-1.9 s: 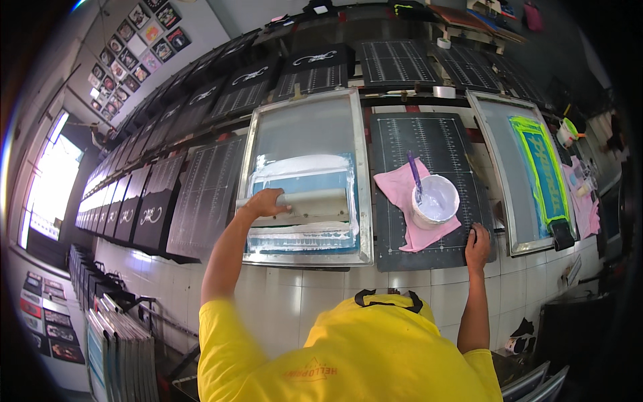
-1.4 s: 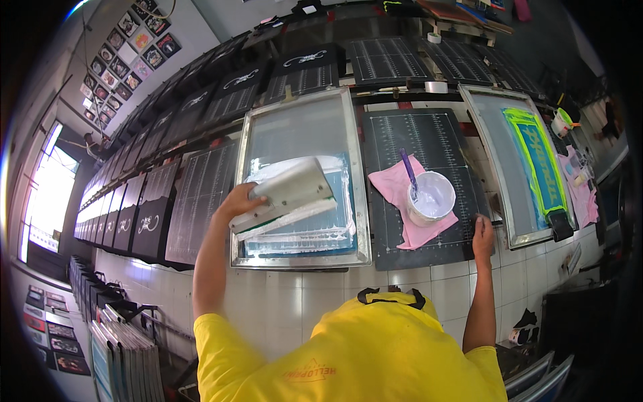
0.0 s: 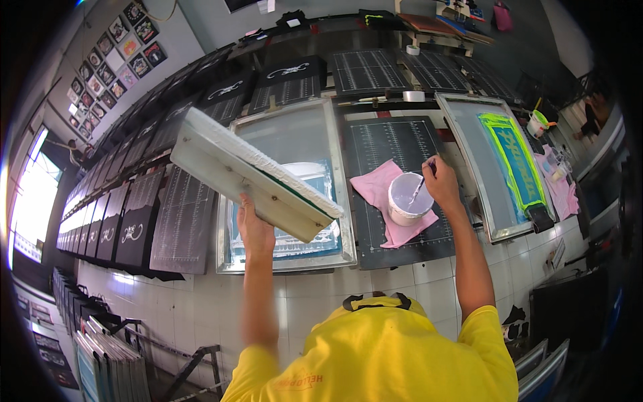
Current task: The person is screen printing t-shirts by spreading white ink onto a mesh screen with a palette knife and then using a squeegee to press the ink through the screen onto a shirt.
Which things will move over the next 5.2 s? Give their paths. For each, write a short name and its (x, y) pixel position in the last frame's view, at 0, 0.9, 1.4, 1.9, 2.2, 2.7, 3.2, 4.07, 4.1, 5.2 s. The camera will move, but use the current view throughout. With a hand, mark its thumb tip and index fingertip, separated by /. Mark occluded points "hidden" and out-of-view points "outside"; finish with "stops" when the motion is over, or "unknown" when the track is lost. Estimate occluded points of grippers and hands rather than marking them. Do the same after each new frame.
metal squeegee with green blade: (256, 176) (328, 149) (323, 154) (331, 156) (332, 154) (330, 154) (331, 152) (326, 153) (326, 152) (328, 137)
purple-handled spatula: (420, 187) (428, 209) (425, 210) (427, 220) (428, 225) (435, 231) (442, 237) (428, 204) (427, 204) (418, 218)
left hand: (242, 194)/(252, 186) (314, 161)/(322, 154) (305, 163)/(315, 157) (312, 162)/(320, 157) (316, 163)/(321, 156) (315, 165)/(319, 158) (317, 164)/(321, 156) (317, 167)/(321, 161) (317, 167)/(321, 161) (325, 156)/(324, 150)
right hand: (424, 165)/(427, 166) (456, 235)/(457, 225) (450, 236)/(452, 229) (445, 248)/(447, 243) (446, 252)/(449, 248) (453, 258)/(455, 254) (461, 263)/(463, 259) (449, 232)/(446, 231) (447, 233)/(445, 231) (443, 250)/(442, 250)

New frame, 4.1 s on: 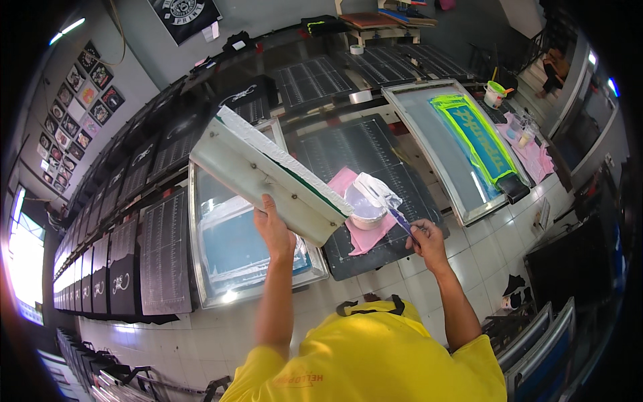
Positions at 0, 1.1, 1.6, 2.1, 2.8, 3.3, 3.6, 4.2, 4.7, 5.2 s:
metal squeegee with green blade: (271, 178) (270, 163) (272, 162) (272, 157) (277, 152) (290, 141) (300, 135) (316, 126) (311, 129) (292, 140)
purple-handled spatula: (389, 203) (383, 219) (380, 218) (378, 216) (382, 218) (380, 201) (384, 185) (403, 146) (405, 112) (407, 182)
left hand: (265, 195)/(269, 187) (270, 183)/(270, 176) (275, 183)/(272, 176) (278, 182)/(276, 176) (291, 180)/(282, 176) (306, 177)/(292, 172) (318, 177)/(300, 172) (325, 179)/(305, 170) (318, 176)/(301, 170) (299, 173)/(291, 165)
right hand: (413, 228)/(410, 228) (410, 248)/(409, 247) (407, 248)/(407, 247) (407, 247)/(406, 246) (410, 250)/(410, 249) (409, 240)/(409, 240) (414, 227)/(414, 227) (441, 196)/(437, 196) (454, 167)/(443, 164) (433, 218)/(431, 216)

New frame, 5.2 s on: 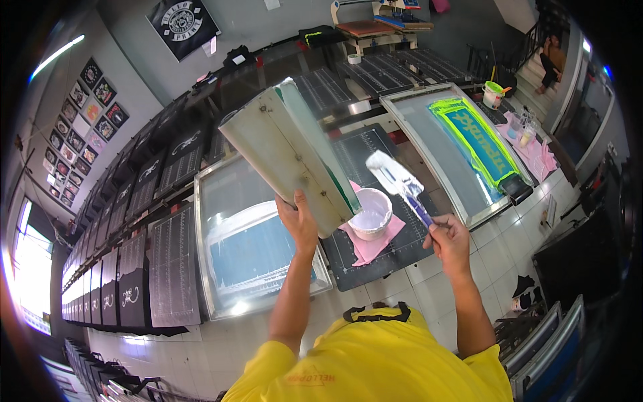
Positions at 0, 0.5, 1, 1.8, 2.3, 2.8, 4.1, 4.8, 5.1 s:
metal squeegee with green blade: (291, 156) (291, 150) (281, 153) (278, 158) (277, 166) (277, 168) (262, 166) (289, 153) (305, 151)
purple-handled spatula: (405, 192) (396, 230) (402, 239) (398, 230) (407, 241) (409, 236) (388, 255) (378, 232) (377, 213)
left hand: (299, 188)/(291, 181) (295, 183)/(293, 175) (284, 184)/(283, 175) (278, 189)/(278, 178) (267, 187)/(275, 173) (259, 177)/(276, 162) (280, 159)/(300, 160) (307, 165)/(330, 166) (320, 168)/(340, 169)
right hand: (432, 226)/(431, 224) (418, 261)/(418, 255) (420, 272)/(419, 266) (421, 256)/(419, 256) (428, 267)/(426, 267) (437, 261)/(434, 261) (429, 261)/(425, 263) (427, 240)/(424, 243) (431, 224)/(427, 228)

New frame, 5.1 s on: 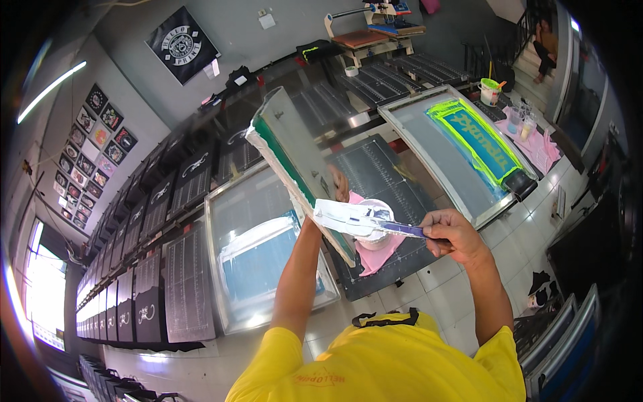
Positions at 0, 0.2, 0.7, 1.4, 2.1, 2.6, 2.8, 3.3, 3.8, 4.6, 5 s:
metal squeegee with green blade: (301, 169) (309, 168) (326, 182) (272, 210) (274, 202) (273, 193) (275, 190) (275, 184) (288, 176) (293, 176) (296, 178)
purple-handled spatula: (374, 223) (373, 208) (376, 147) (417, 226) (414, 247) (419, 236) (405, 246) (397, 245) (385, 226) (379, 204) (382, 196)
left hand: (316, 184)/(336, 183) (323, 181)/(339, 180) (325, 183)/(343, 194) (263, 211)/(287, 208) (254, 211)/(278, 209) (255, 202)/(264, 188) (258, 200)/(271, 184) (264, 195)/(283, 182) (279, 193)/(295, 189) stops
right hand: (427, 229)/(424, 234) (429, 218)/(424, 222) (442, 173)/(433, 177) (442, 250)/(442, 244) (439, 276)/(438, 270) (448, 263)/(446, 262) (444, 265)/(442, 267) (436, 260)/(434, 263) (432, 244)/(429, 246) (437, 220)/(434, 224) (437, 215)/(434, 220)

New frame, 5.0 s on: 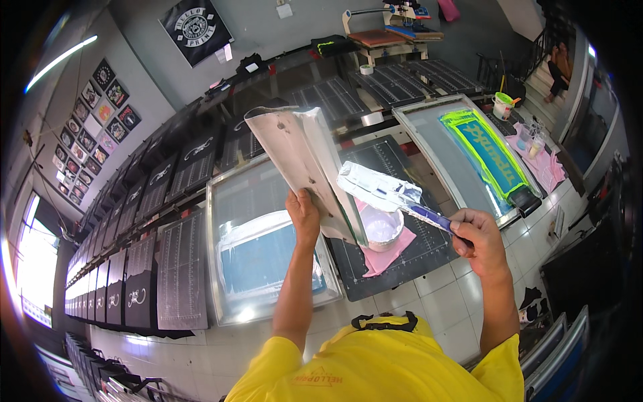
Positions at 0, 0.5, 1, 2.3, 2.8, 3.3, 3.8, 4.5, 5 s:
metal squeegee with green blade: (310, 171) (323, 171) (302, 164) (290, 163) (288, 146) (285, 146) (298, 141) (311, 143) (289, 153)
purple-handled spatula: (402, 199) (414, 150) (413, 204) (396, 225) (393, 204) (382, 196) (381, 164) (400, 123) (408, 170)
left hand: (297, 187)/(308, 184) (309, 190)/(314, 188) (298, 183)/(301, 183) (301, 190)/(293, 184) (309, 182)/(295, 178) (304, 182)/(289, 178) (322, 186)/(300, 183) (326, 187)/(305, 183) (286, 191)/(288, 177)
right hand: (455, 223)/(451, 228) (477, 190)/(468, 194) (442, 243)/(440, 241) (419, 258)/(419, 258) (421, 242)/(419, 242) (413, 234)/(410, 235) (419, 215)/(416, 213) (448, 178)/(437, 177) (444, 209)/(439, 208)

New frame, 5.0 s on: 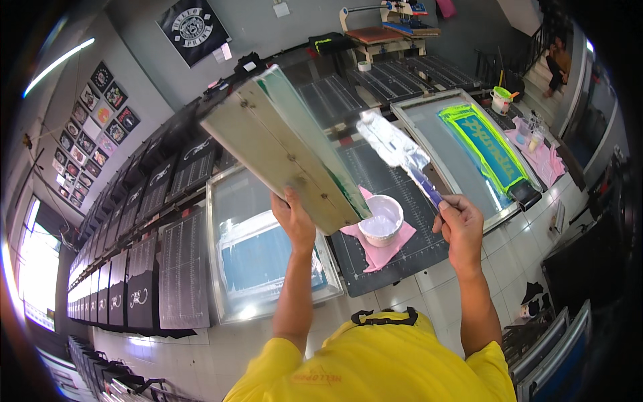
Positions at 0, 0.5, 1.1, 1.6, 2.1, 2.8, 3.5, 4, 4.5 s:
metal squeegee with green blade: (288, 149) (288, 182) (276, 202) (273, 195) (257, 174) (260, 183) (256, 184) (251, 179) (258, 172)
purple-handled spatula: (407, 164) (426, 235) (413, 245) (423, 252) (417, 242) (390, 268) (394, 274) (385, 273) (364, 258)
left hand: (286, 187)/(288, 173) (273, 180)/(297, 179) (282, 193)/(298, 186) (281, 186)/(297, 180) (278, 166)/(293, 166) (272, 166)/(285, 164) (271, 171)/(285, 170) (276, 175)/(291, 177) (287, 178)/(310, 179)
right hand: (443, 202)/(438, 201) (442, 263)/(444, 256) (429, 278)/(430, 273) (437, 282)/(438, 277) (442, 276)/(442, 272) (426, 287)/(422, 282) (434, 291)/(430, 288) (426, 277)/(422, 279) (412, 263)/(408, 265)

